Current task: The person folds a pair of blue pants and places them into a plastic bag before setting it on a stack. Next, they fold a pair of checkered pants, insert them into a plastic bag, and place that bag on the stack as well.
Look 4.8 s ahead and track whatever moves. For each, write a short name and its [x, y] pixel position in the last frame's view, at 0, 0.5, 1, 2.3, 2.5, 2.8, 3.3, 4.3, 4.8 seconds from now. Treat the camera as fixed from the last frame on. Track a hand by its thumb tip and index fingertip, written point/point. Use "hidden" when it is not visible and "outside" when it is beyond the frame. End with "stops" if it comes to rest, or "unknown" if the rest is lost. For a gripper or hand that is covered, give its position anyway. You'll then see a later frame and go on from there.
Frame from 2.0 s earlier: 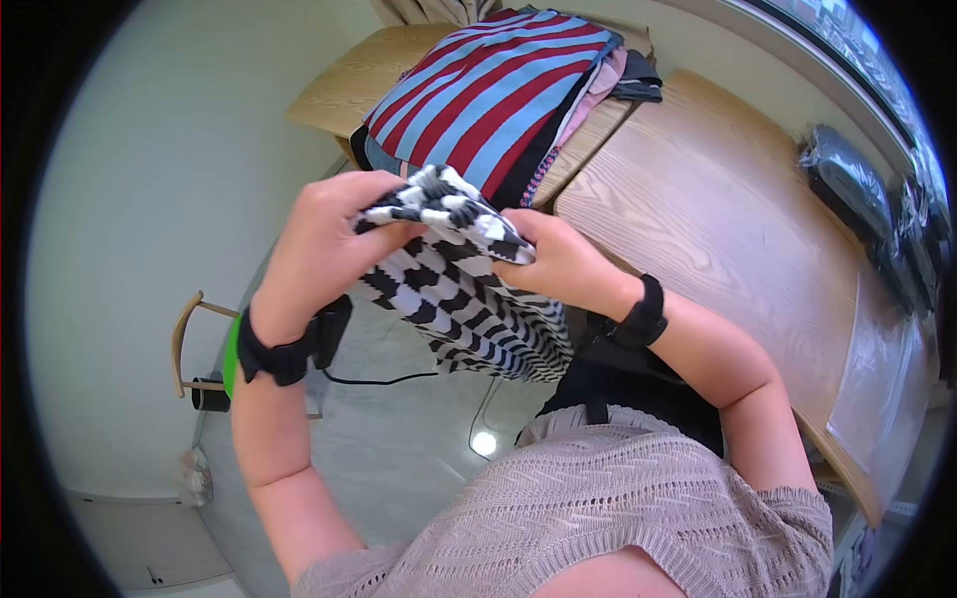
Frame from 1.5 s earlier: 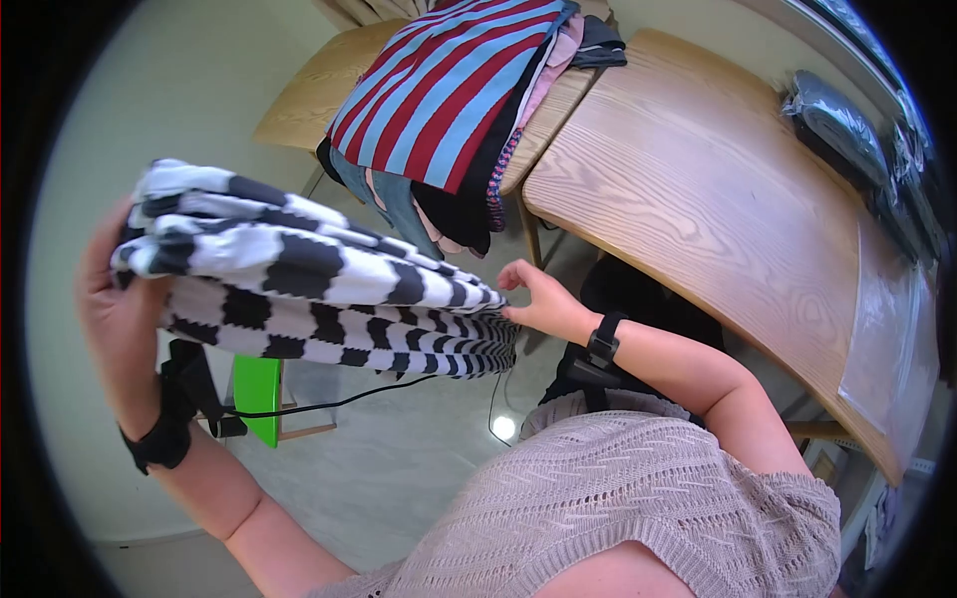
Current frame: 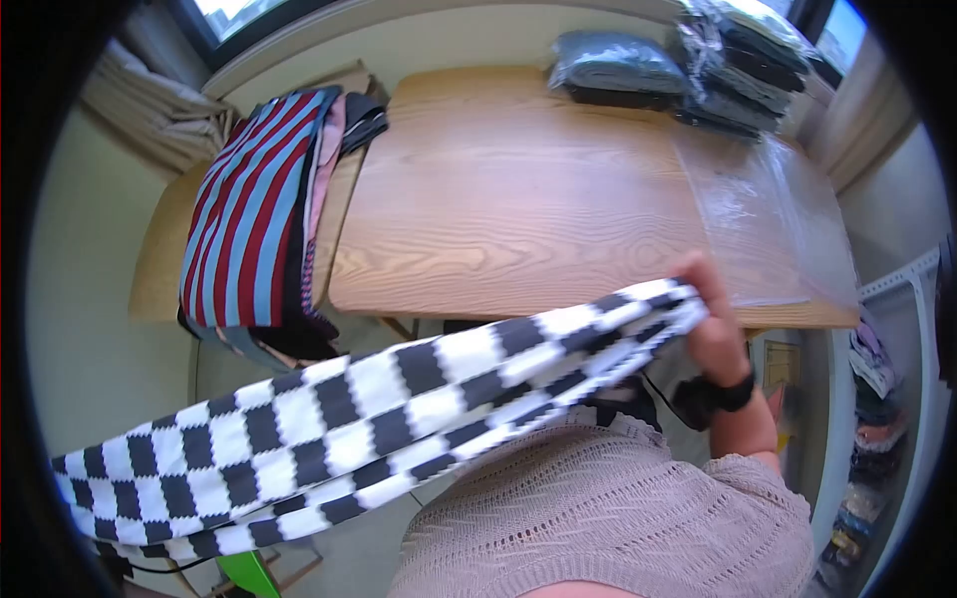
black and white checkered pants: [381, 411] [553, 239] [559, 241] [506, 252] [502, 252] [468, 254] [463, 249] [495, 248] [499, 225]
right hand: [675, 305]/[669, 280] [809, 202]/[822, 199] [773, 223]/[784, 231] [796, 245]/[794, 255] [795, 245]/[797, 247] [749, 226]/[751, 209] [481, 352]/[456, 315] [625, 303]/[613, 283] [613, 237]/[627, 241]

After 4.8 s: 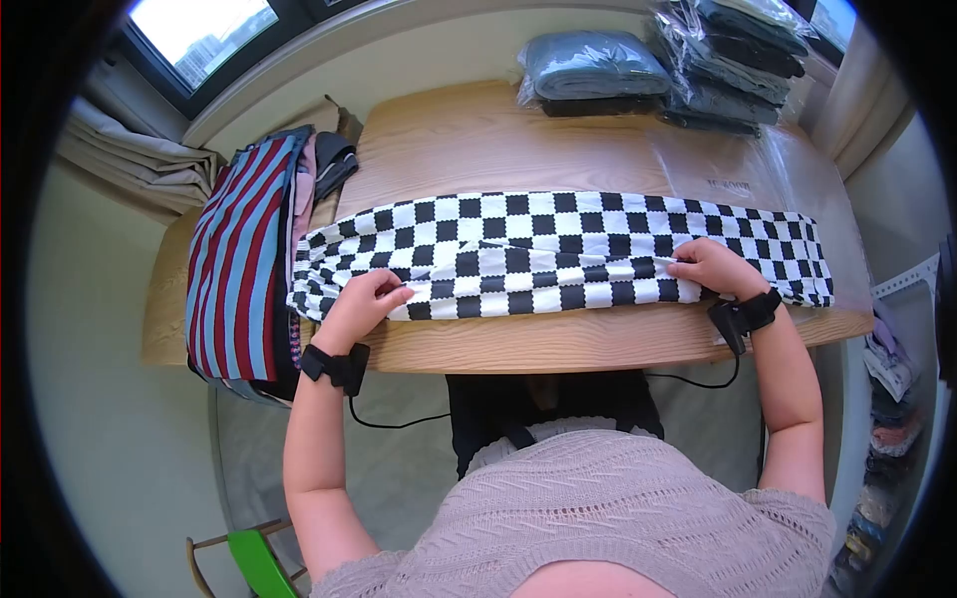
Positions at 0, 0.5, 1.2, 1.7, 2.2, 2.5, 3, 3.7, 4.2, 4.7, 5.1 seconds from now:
black and white checkered pants: [553, 254] [548, 252] [591, 248] [613, 243] [648, 247] [662, 245] [673, 245] [660, 244] [656, 242] stops
left hand: [406, 290]/[397, 292] [385, 299]/[379, 284] [462, 244]/[455, 237] [489, 291]/[491, 266] [484, 272]/[490, 230] [469, 259]/[472, 231] [466, 255]/[464, 236] [459, 253]/[458, 234] [455, 249]/[452, 234] [454, 249]/[451, 234] [445, 245]/[441, 232]
right hand: [670, 269]/[681, 272] [663, 267]/[674, 266] [660, 271]/[673, 268] [742, 295]/[733, 267] [824, 308]/[819, 282] [825, 311]/[822, 289] [832, 292]/[829, 281] [824, 298]/[822, 281] [824, 287]/[818, 281] [820, 297]/[816, 281] [821, 258]/[819, 261]

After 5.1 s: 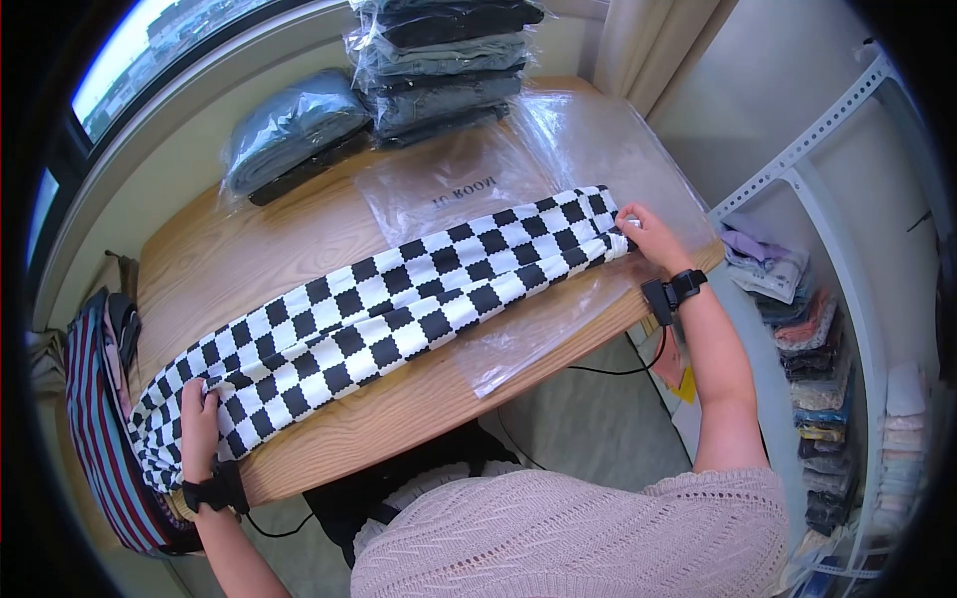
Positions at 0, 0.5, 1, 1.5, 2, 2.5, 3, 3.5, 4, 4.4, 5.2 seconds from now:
black and white checkered pants: [377, 314] [372, 322] [373, 318] [379, 315] [335, 335] [293, 354] [283, 360] [277, 362] [282, 360] [276, 362] [298, 353]
left hand: [208, 395]/[202, 382] [213, 397]/[206, 387] [213, 391]/[204, 382] [213, 390]/[204, 382] [220, 384]/[212, 384] [159, 426]/[159, 420] [163, 464]/[164, 463] [165, 489]/[155, 473] [151, 460]/[151, 461] [138, 452]/[137, 446] [209, 384]/[202, 383]
right hand: [618, 223]/[617, 225] [628, 254]/[621, 231] [620, 229]/[619, 226] [628, 239]/[627, 240] [629, 251]/[634, 244] [634, 251]/[636, 243] [638, 244]/[638, 238] stops

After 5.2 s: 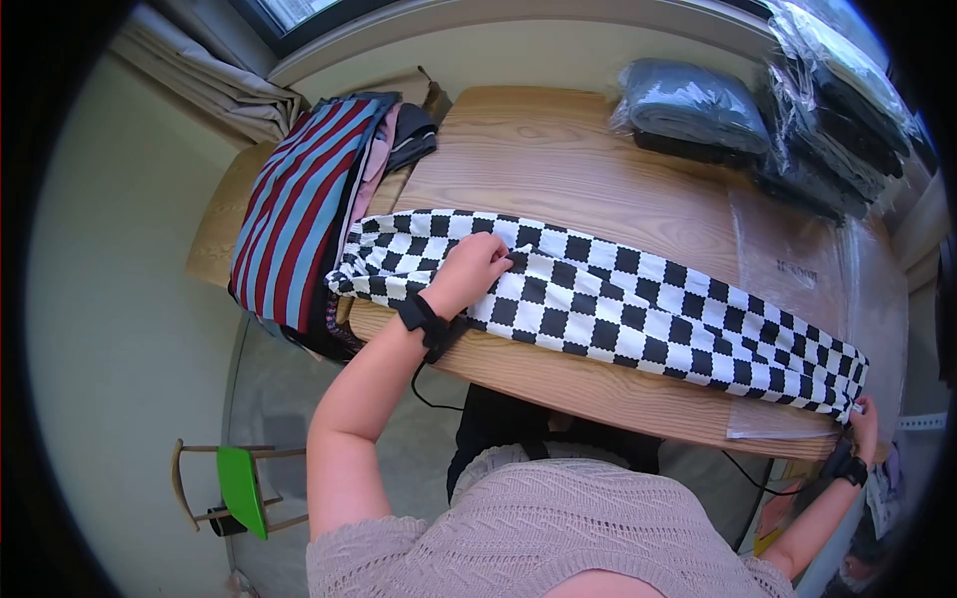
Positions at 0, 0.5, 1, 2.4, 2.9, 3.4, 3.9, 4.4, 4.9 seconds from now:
black and white checkered pants: [606, 299] [610, 298] [598, 295] [681, 324] [718, 337] [715, 335] [702, 320] [781, 346] [701, 344]
frosted plastic bag with printed logo: [790, 299] [790, 299] [790, 299] [790, 299] [790, 299] [790, 299] [790, 299] [753, 388] [777, 303]
left hand: [506, 262]/[500, 255] [376, 267]/[373, 242] [345, 269]/[335, 288] [757, 308]/[744, 266] [612, 391]/[630, 382] [622, 400]/[643, 379] [625, 396]/[654, 377] [650, 356]/[644, 341] [523, 330]/[526, 310]
right hand: [850, 410]/[855, 406] [851, 414]/[855, 408] [852, 416]/[853, 420] [849, 411]/[851, 418] [844, 385]/[854, 375] [723, 312]/[734, 307] [763, 256]/[738, 248] [915, 337]/[896, 325] [769, 365]/[760, 338]

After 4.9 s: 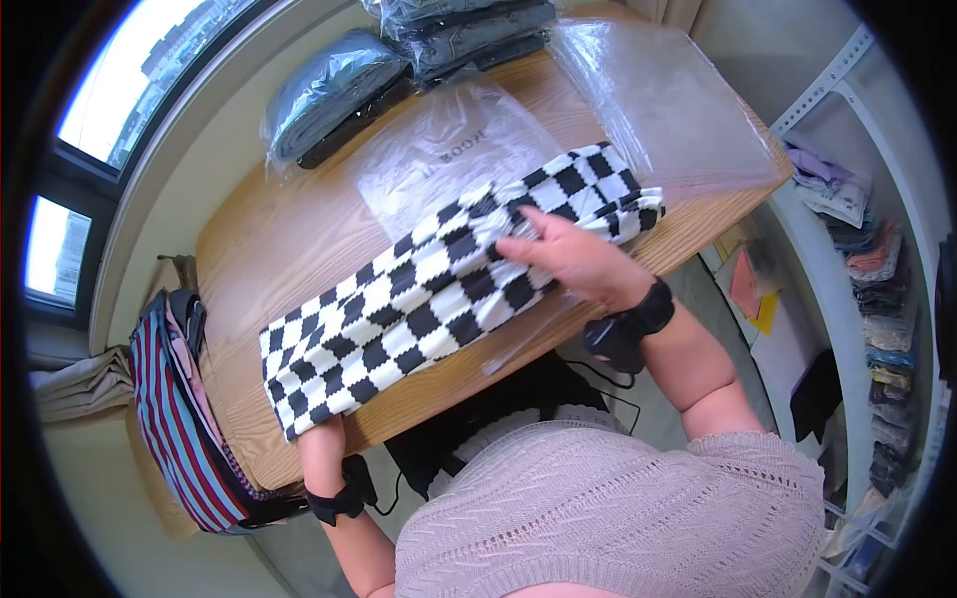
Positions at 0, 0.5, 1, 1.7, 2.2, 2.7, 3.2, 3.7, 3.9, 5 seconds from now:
black and white checkered pants: [441, 284] [436, 292] [450, 282] [444, 282] [472, 255] [485, 258] [472, 268] [446, 281] [424, 296] [356, 365]
left hand: [333, 397]/[324, 381] [448, 380]/[421, 329] [471, 298]/[456, 255] [387, 262]/[394, 254] [472, 149]/[465, 140] [481, 307]/[472, 259] [313, 378]/[295, 354] [325, 355]/[321, 345] [300, 354]/[290, 332] [258, 449]/[259, 432]
right hand: [501, 243]/[486, 224] [477, 267]/[470, 253] [627, 216]/[626, 181] [616, 203]/[621, 194] [615, 216]/[612, 209] [642, 175]/[622, 186] [615, 174]/[616, 174] [597, 180]/[602, 189] [599, 168]/[603, 164] [456, 341]/[435, 305]

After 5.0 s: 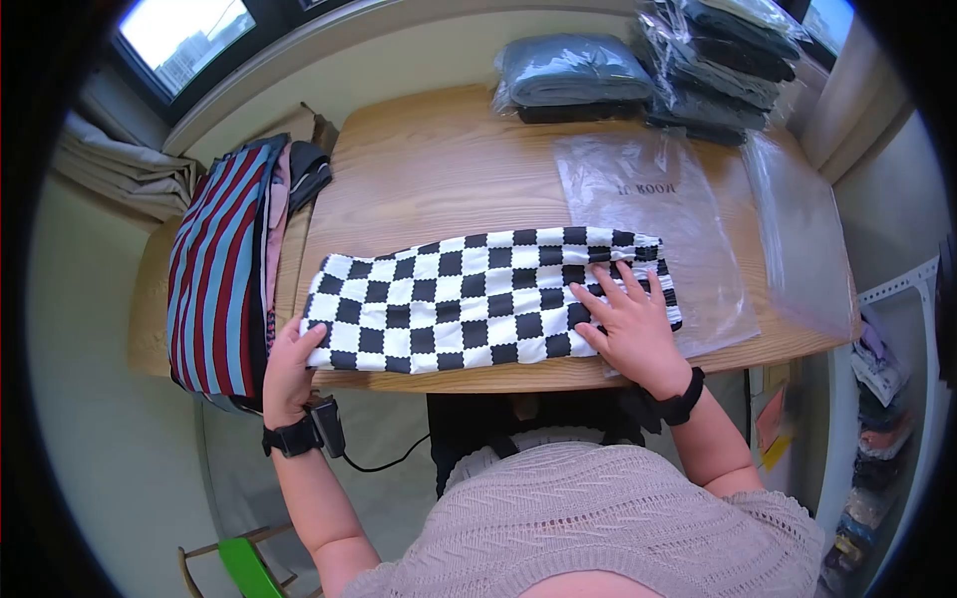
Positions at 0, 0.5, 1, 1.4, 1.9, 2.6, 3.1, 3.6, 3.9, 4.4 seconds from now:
black and white checkered pants: [493, 299] [595, 281] [599, 286] [583, 292] [571, 261] [540, 321] [547, 319] [559, 316] [574, 327] [589, 332]
left hand: [326, 325]/[331, 310] [604, 261]/[581, 197] [583, 348]/[593, 300] [518, 303]/[505, 266] [494, 277]/[493, 244] [520, 365]/[539, 320] [543, 277]/[520, 242] [575, 293]/[571, 261] [528, 322]/[526, 253] [553, 303]/[539, 255]
right hand: [583, 327]/[581, 288] [668, 276]/[651, 279] [659, 278]/[663, 266] [661, 278]/[668, 270] [671, 274]/[661, 242] [584, 333]/[567, 296] [627, 304]/[652, 272] [615, 317]/[639, 266] [723, 296]/[635, 271] [757, 275]/[748, 254]

